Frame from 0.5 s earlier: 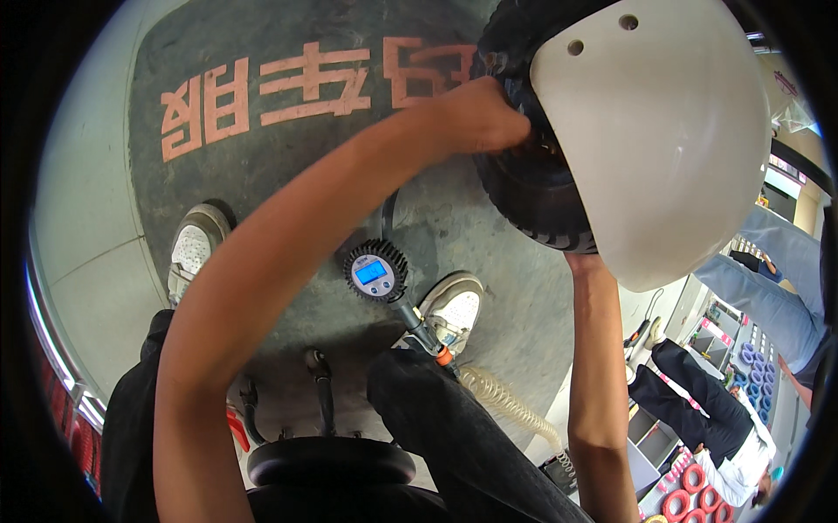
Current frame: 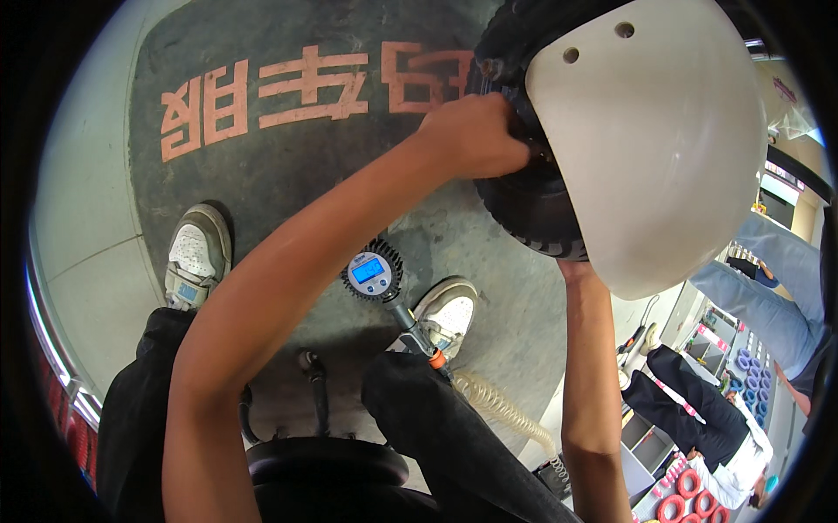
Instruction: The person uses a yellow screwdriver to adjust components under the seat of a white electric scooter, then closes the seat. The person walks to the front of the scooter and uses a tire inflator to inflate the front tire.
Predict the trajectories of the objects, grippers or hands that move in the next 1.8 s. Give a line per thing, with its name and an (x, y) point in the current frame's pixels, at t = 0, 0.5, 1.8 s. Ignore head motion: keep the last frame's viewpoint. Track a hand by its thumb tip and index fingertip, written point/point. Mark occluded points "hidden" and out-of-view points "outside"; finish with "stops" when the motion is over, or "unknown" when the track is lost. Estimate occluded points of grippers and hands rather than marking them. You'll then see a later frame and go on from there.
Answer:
left hand: (527, 151)/(506, 140) (496, 155)/(490, 145) (504, 170)/(495, 159)
right hand: (608, 204)/(585, 180) (607, 186)/(582, 154) (604, 200)/(584, 185)

